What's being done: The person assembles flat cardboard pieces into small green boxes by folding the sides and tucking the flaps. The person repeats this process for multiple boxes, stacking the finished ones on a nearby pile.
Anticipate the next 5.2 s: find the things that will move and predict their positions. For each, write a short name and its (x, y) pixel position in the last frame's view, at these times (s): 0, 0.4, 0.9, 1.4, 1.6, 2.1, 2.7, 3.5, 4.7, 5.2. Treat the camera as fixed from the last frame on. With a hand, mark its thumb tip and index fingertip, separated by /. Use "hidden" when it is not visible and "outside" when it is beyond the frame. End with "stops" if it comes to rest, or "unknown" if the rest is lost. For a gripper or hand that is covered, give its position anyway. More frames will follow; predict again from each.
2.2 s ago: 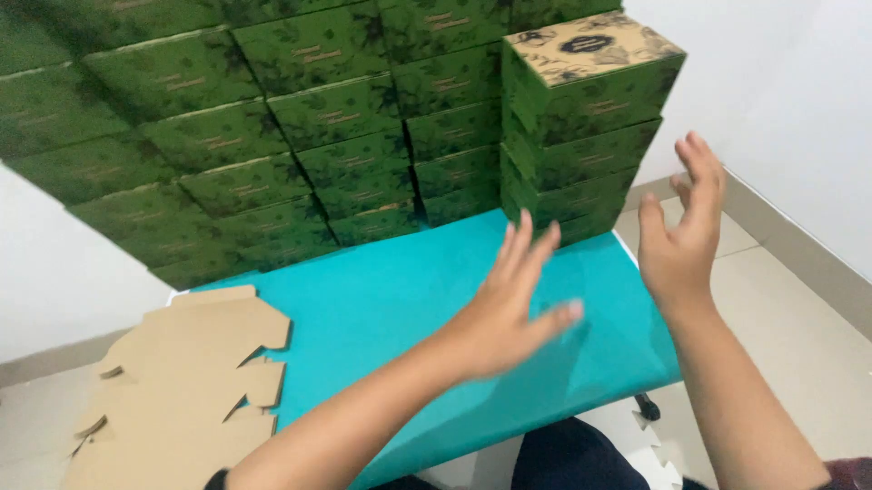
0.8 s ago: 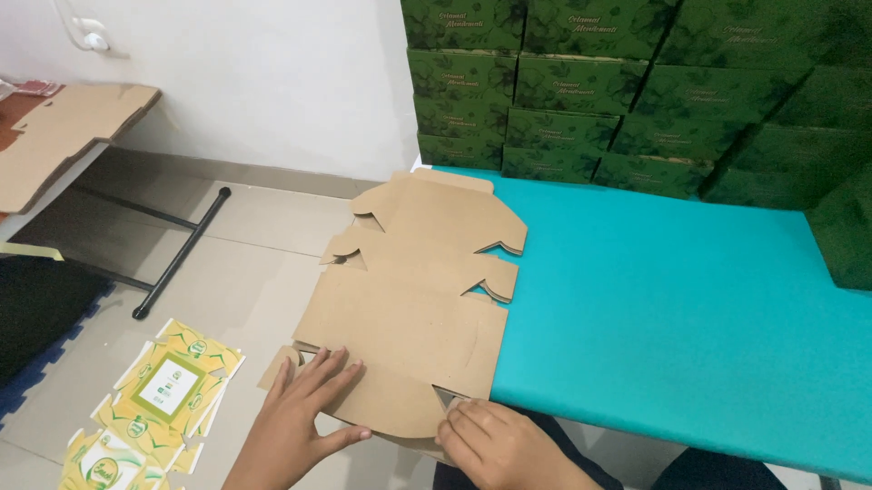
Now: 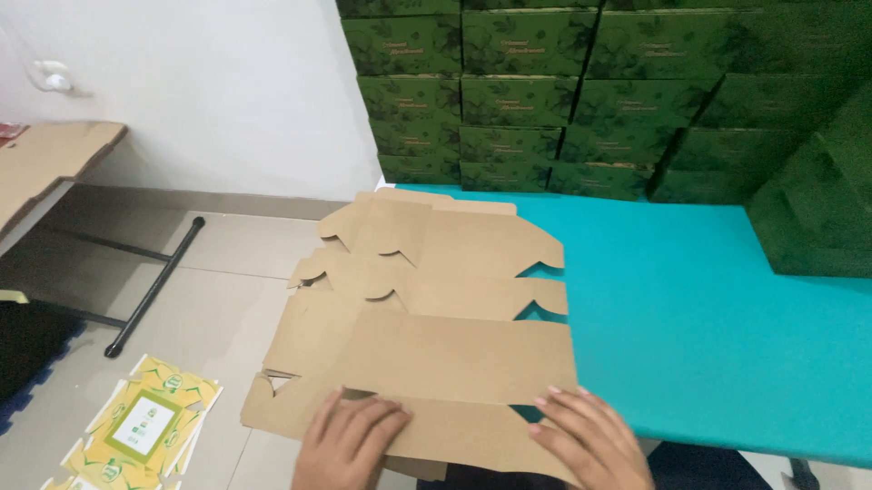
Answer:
green and brown cardboard box blank: (461, 327) (605, 325) (618, 325) (614, 327) (620, 338) (633, 336) (629, 329) (632, 332) (633, 327) (631, 325)
left hand: (382, 434)/(402, 411) (587, 415)/(580, 427) (625, 449)/(616, 363) (612, 430)/(613, 367) (610, 439)/(617, 400) (673, 472)/(696, 427) (652, 449)/(637, 360) (598, 408)/(558, 345) (589, 430)/(587, 360) (593, 432)/(586, 354)
right hand: (558, 485)/(531, 430) (756, 479)/(739, 463) (609, 442)/(630, 387) (632, 437)/(615, 372) (661, 461)/(623, 407) (689, 365)/(670, 363) (669, 418)/(699, 368) (600, 402)/(628, 346) outside outside

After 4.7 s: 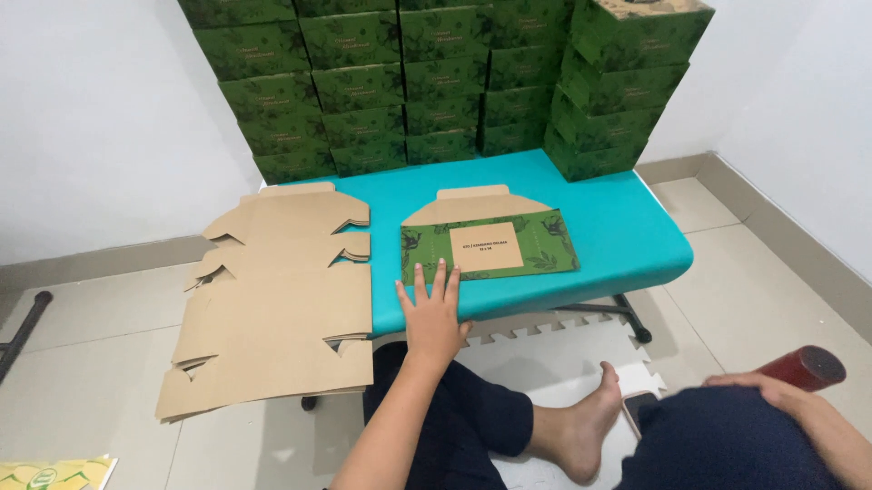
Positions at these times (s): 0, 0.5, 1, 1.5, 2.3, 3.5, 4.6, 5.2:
green and brown cardboard box blank: (485, 240) (485, 239) (481, 244) (483, 238) (506, 217) (492, 212) (488, 224) (491, 226)
left hand: (475, 323)/(457, 266) (478, 324)/(456, 264) (478, 325)/(453, 266) (436, 269)/(386, 249) (471, 258)/(427, 228) (445, 236)/(407, 204) (515, 328)/(488, 265) (519, 340)/(493, 263)
right hand: (758, 386)/(714, 386) (576, 366)/(567, 362) (747, 355)/(708, 357) (641, 312)/(635, 287) (565, 260)/(567, 233) (566, 246)/(554, 228) (520, 284)/(511, 268) (560, 193)/(564, 187)

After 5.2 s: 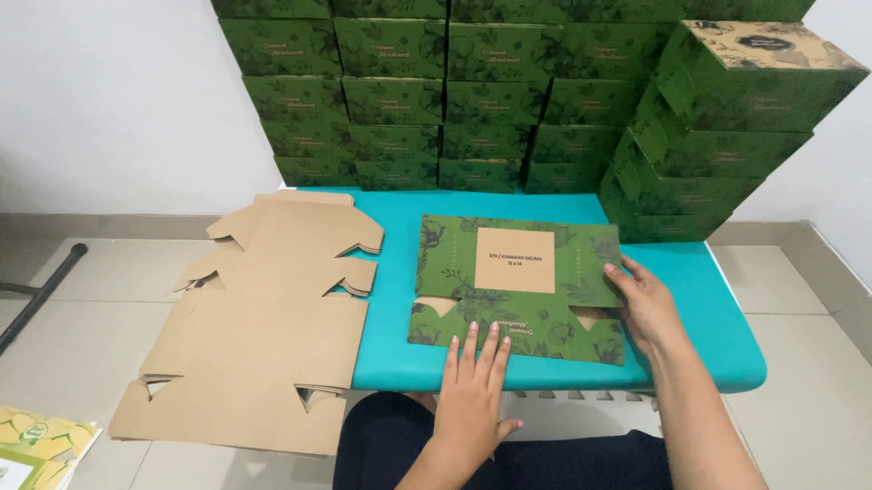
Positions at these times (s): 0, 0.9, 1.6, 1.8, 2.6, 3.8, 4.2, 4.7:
green and brown cardboard box blank: (518, 286) (524, 314) (517, 311) stops
left hand: (524, 428)/(509, 337) (404, 384)/(432, 362) (410, 353)/(410, 334) (414, 367)/(411, 330) (416, 372)/(410, 330) (442, 389)/(438, 330) stops
right hand: (608, 265)/(615, 254) (487, 396)/(468, 359) (420, 386)/(416, 347) (421, 386)/(420, 350) (477, 350)/(488, 317) (500, 378)/(499, 351) (535, 405)/(533, 357) (549, 410)/(524, 365)

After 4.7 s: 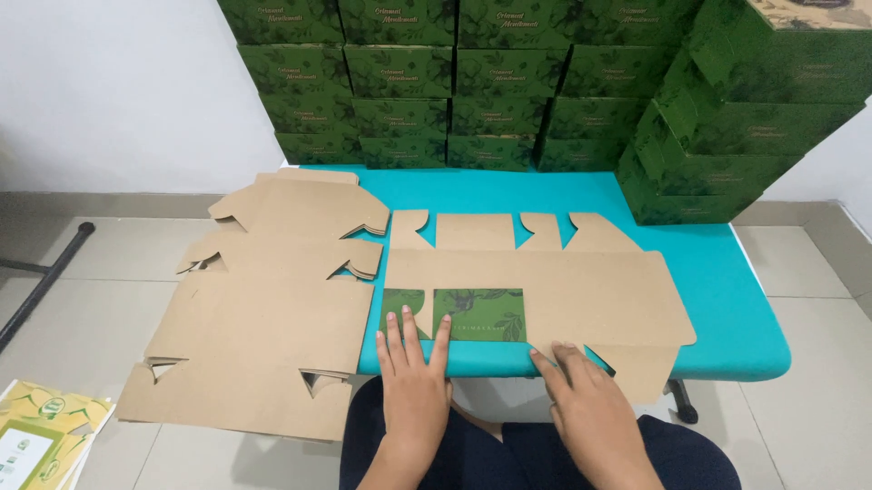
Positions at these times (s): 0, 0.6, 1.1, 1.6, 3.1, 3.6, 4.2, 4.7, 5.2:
green and brown cardboard box blank: (531, 291) (531, 289) (531, 288) (531, 287) (530, 286) (523, 283) (508, 282) (546, 329) (573, 324)
left hand: (450, 374)/(448, 316) (448, 371)/(447, 315) (474, 379)/(454, 315) (547, 392)/(553, 323) (595, 380)/(611, 335) (603, 416)/(614, 339) (601, 417)/(611, 344) (586, 439)/(599, 433) (466, 374)/(495, 339)
right hand: (561, 398)/(536, 352) (557, 345)/(552, 328) (521, 374)/(531, 338) (575, 407)/(555, 343) (586, 381)/(605, 333) (624, 350)/(649, 320) (605, 292)/(626, 261) (717, 412)/(678, 355) (636, 445)/(626, 425)

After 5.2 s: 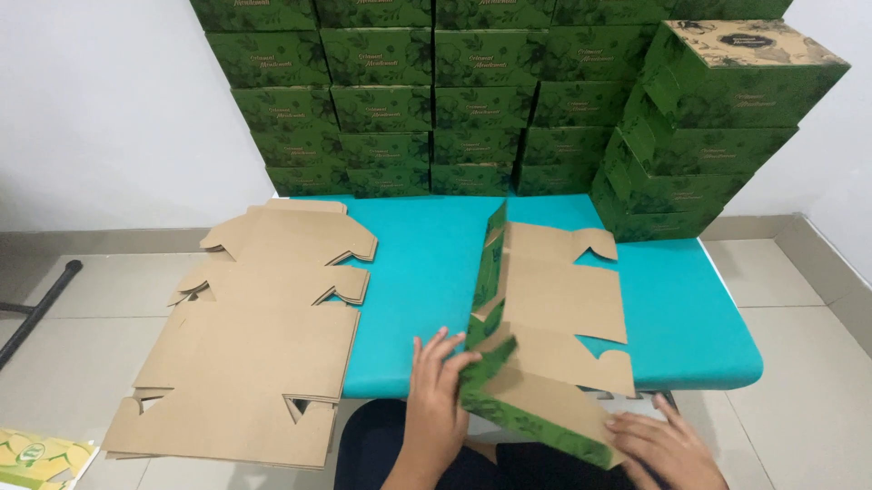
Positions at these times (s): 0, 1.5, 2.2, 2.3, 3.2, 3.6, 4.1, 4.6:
green and brown cardboard box blank: (552, 340) (521, 302) stops
left hand: (451, 394)/(478, 358) (402, 363)/(392, 327) (405, 359)/(388, 327) (406, 359)/(387, 328) (455, 372)/(437, 330) (475, 395)/(438, 327) stops
right hand: (621, 457)/(611, 438) (442, 365)/(432, 336) (427, 348)/(430, 306) (418, 352)/(430, 309) (481, 398)/(459, 353) (510, 331)/(527, 330) (517, 359)/(508, 351) (502, 338)/(516, 335)

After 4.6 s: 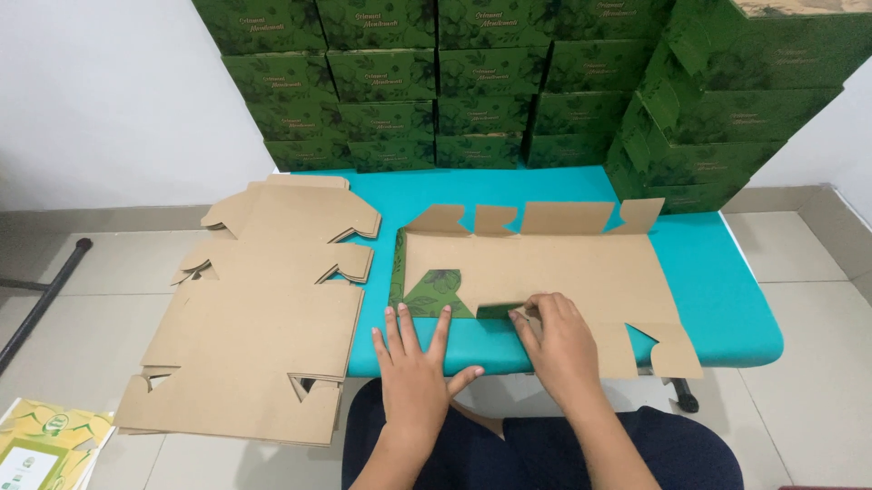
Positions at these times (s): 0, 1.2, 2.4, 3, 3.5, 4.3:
green and brown cardboard box blank: (531, 276) (532, 275) (531, 272) (531, 273) (534, 272) (512, 242)
left hand: (485, 371)/(448, 305) (485, 372)/(447, 306) (486, 371)/(448, 306) (485, 370)/(445, 306) (582, 315)/(560, 247) (603, 224)/(608, 192)
right hand: (514, 316)/(529, 313) (550, 384)/(525, 332) (574, 402)/(592, 356) (614, 344)/(636, 308) (682, 344)/(714, 310) (596, 272)/(596, 264)

